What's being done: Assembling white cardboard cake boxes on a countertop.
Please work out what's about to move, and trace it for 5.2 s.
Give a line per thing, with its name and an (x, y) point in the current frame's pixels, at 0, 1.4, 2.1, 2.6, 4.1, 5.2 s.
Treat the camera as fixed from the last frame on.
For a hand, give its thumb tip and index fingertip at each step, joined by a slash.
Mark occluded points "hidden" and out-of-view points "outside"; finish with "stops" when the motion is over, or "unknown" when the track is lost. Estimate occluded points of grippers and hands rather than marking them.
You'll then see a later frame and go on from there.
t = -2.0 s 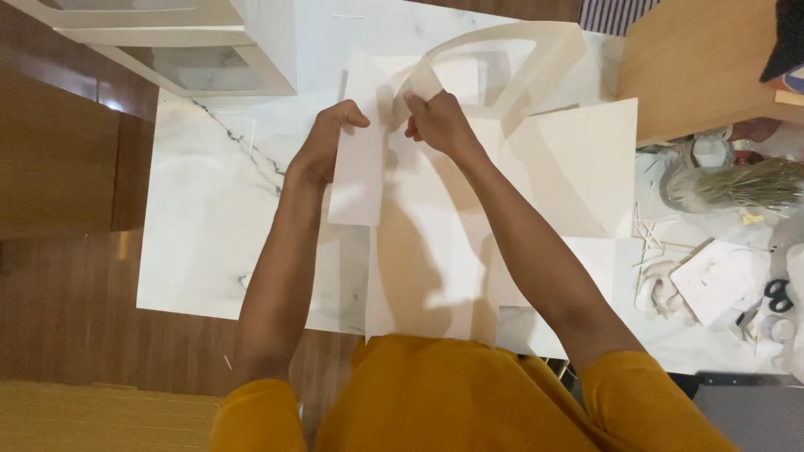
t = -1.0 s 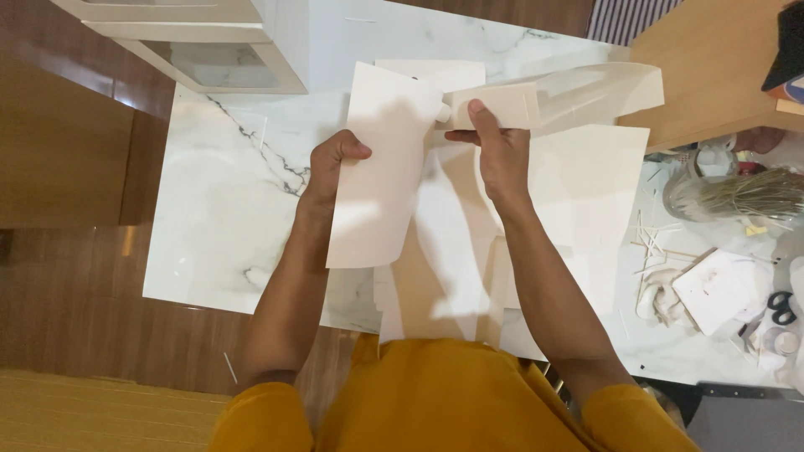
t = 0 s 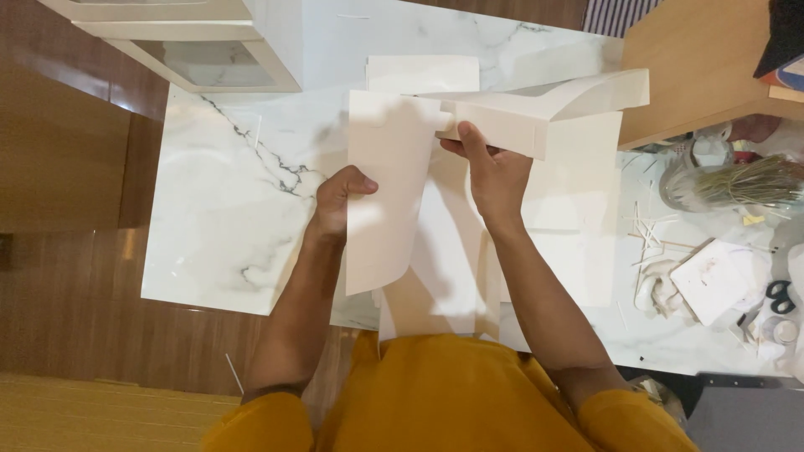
white cardboard cake box with window: (455, 191) (451, 198) (445, 200) (440, 201) (428, 204) (439, 190)
left hand: (366, 184)/(371, 184) (388, 200)/(406, 159) (404, 203)/(418, 142) (404, 198)/(407, 142) (380, 140)/(392, 107) (385, 111)/(386, 96)
right hand: (467, 123)/(462, 116) (457, 137)/(449, 133) (447, 139)/(437, 137) (427, 157)/(419, 139) (420, 118)/(402, 114) (418, 90)/(415, 85)

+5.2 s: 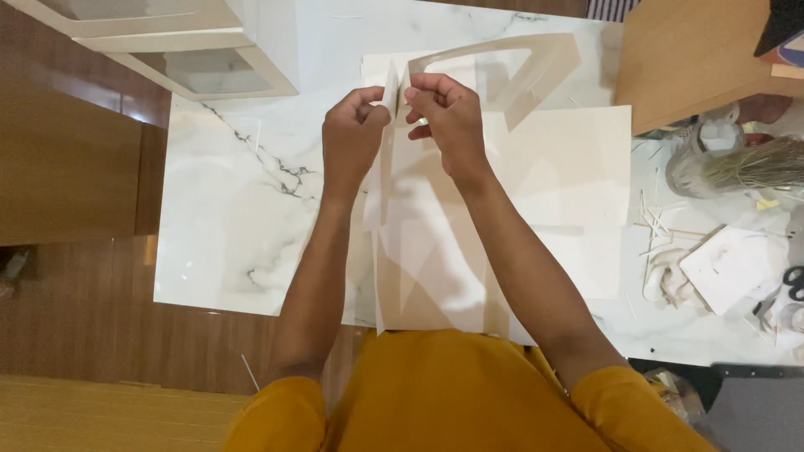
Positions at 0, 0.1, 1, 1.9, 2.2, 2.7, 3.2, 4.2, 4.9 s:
white cardboard cake box with window: (440, 188) (439, 186) (451, 187) (448, 200) (444, 200) (445, 201) (452, 180) (435, 166) (433, 172)
left hand: (382, 112)/(383, 98) (390, 94)/(388, 94) (407, 83)/(409, 106) (416, 125)/(406, 139) (390, 115)/(394, 125) (406, 111)/(401, 111) (388, 92)/(360, 59) (511, 104)/(499, 82) (503, 120)/(495, 92)
right hand: (413, 90)/(410, 85) (413, 92)/(407, 80) (436, 77)/(435, 89) (424, 116)/(425, 116) (417, 118)/(420, 118) (411, 111)/(407, 126) (498, 124)/(502, 105) (590, 103)/(571, 105) (585, 115)/(533, 92)

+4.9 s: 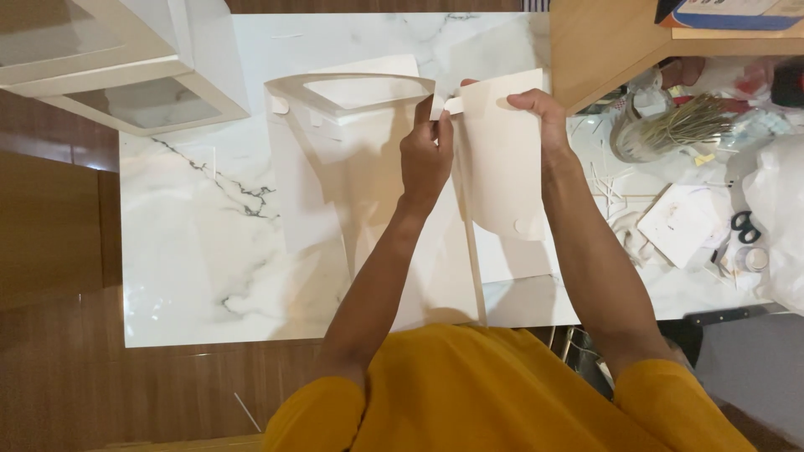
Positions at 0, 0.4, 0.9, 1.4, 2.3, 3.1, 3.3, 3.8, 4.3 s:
left hand: (446, 115)/(434, 89) (451, 119)/(439, 94) (454, 119)/(447, 95) (450, 130)/(446, 108) (456, 127)/(452, 112) (464, 137)/(457, 111) (462, 139)/(459, 112) (463, 118)/(469, 115) (460, 128)/(462, 120)
right hand: (518, 98)/(467, 84) (512, 102)/(486, 103) (522, 108)/(501, 113) (521, 112)/(498, 116) (519, 120)/(493, 119) (498, 128)/(488, 123) (489, 132)/(479, 126) (506, 112)/(501, 129) (498, 129)/(486, 133)

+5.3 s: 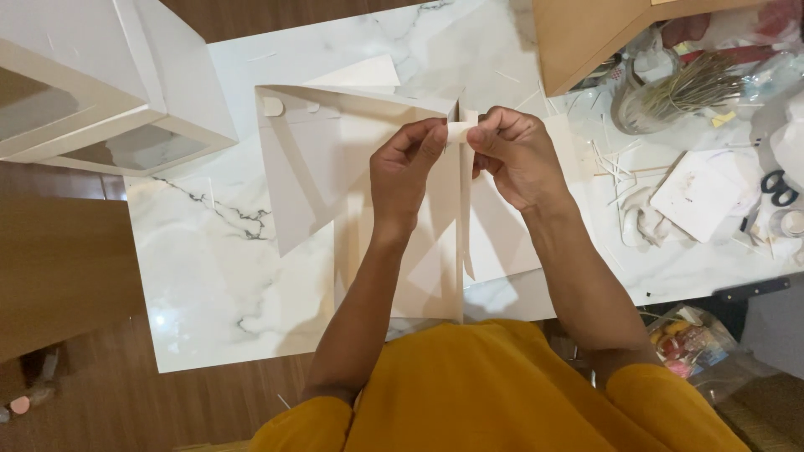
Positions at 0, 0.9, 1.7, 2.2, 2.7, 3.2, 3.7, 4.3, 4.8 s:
white cardboard cake box with window: (362, 186) (383, 165) (414, 171) (386, 166) (384, 168) (391, 161) (392, 161) (398, 178) (402, 181)
left hand: (439, 131)/(443, 124) (449, 135)/(456, 117) (331, 73)/(348, 66) (203, 112)/(216, 70) (301, 111)/(257, 65) (313, 146)/(283, 79) (248, 108)/(200, 63) (401, 301)/(374, 269) (403, 341)/(380, 277)
right hand: (474, 128)/(483, 139) (443, 141)/(461, 147) (516, 63)/(499, 47) (505, 111)/(498, 79) (441, 96)/(448, 58) (429, 52)/(415, 22) (391, 79)/(394, 43) (477, 291)/(484, 242) (513, 258)/(500, 225)

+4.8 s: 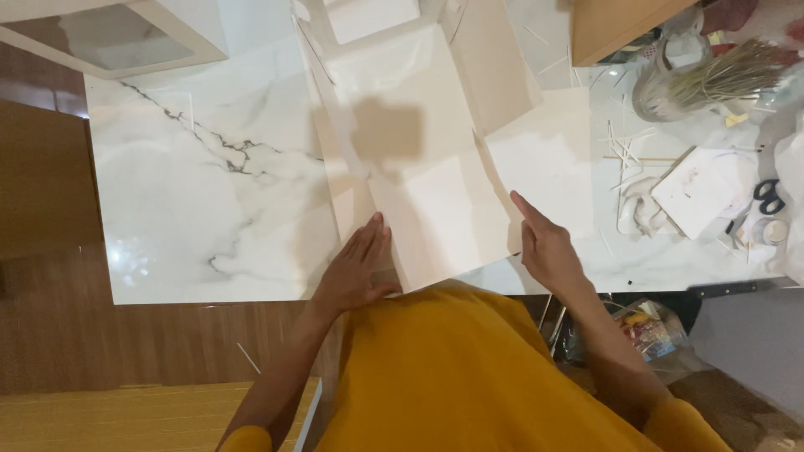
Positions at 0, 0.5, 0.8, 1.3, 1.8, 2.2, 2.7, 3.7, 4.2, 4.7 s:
white cardboard cake box with window: (421, 132) (410, 112) (408, 91) (406, 69) (187, 157) (94, 180) (194, 214) stops
stack of square white cardboard sheets: (538, 163) (538, 163) (538, 163) (538, 163) (538, 163) (538, 163) (525, 156) (539, 185) (535, 185) (561, 175)
left hand: (401, 299)/(387, 230) (385, 201)/(296, 142) (378, 199)/(340, 119) (353, 150)/(331, 133) (172, 267)/(159, 266) (67, 337)/(53, 315) (69, 350)/(18, 336) (515, 223)/(513, 200) (503, 228)/(502, 207) (503, 227)/(506, 210)
right hand: (526, 228)/(517, 193) (533, 182)/(510, 159) (510, 146)/(514, 119) (542, 130)/(540, 103) (497, 163)/(503, 137) (507, 211)/(541, 162) (508, 221)/(498, 211) (511, 259)/(527, 213) (521, 265)/(518, 228) (506, 271)/(519, 228)

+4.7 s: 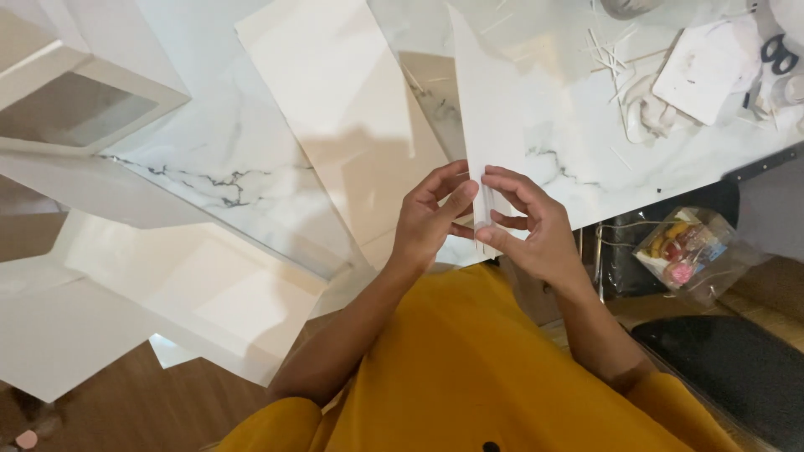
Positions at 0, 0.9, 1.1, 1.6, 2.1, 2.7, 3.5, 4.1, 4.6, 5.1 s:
stack of square white cardboard sheets: (484, 126) (471, 126) (503, 111) stops
square white cardboard sheet: hidden (567, 90) (627, 70) (401, 96) (351, 104) (356, 149) (340, 127) (343, 104) (409, 163) (384, 145)
left hand: (467, 187)/(469, 165) (456, 171)/(456, 151) (415, 152)/(417, 132) (320, 194)/(320, 173) (342, 215)/(340, 190) (307, 189)/(253, 165) (364, 204)/(351, 186) (365, 185)/(367, 186) (319, 178)/(332, 170) (358, 265)/(332, 199)
right hand: (480, 231)/(483, 182) (638, 146)/(623, 144) (766, 135)/(764, 126) (494, 144)/(497, 132) (454, 205)/(445, 201) (427, 198)/(406, 185) (405, 188)/(407, 181) (459, 125)/(458, 95) (524, 111)/(482, 105) (460, 125)/(460, 115)

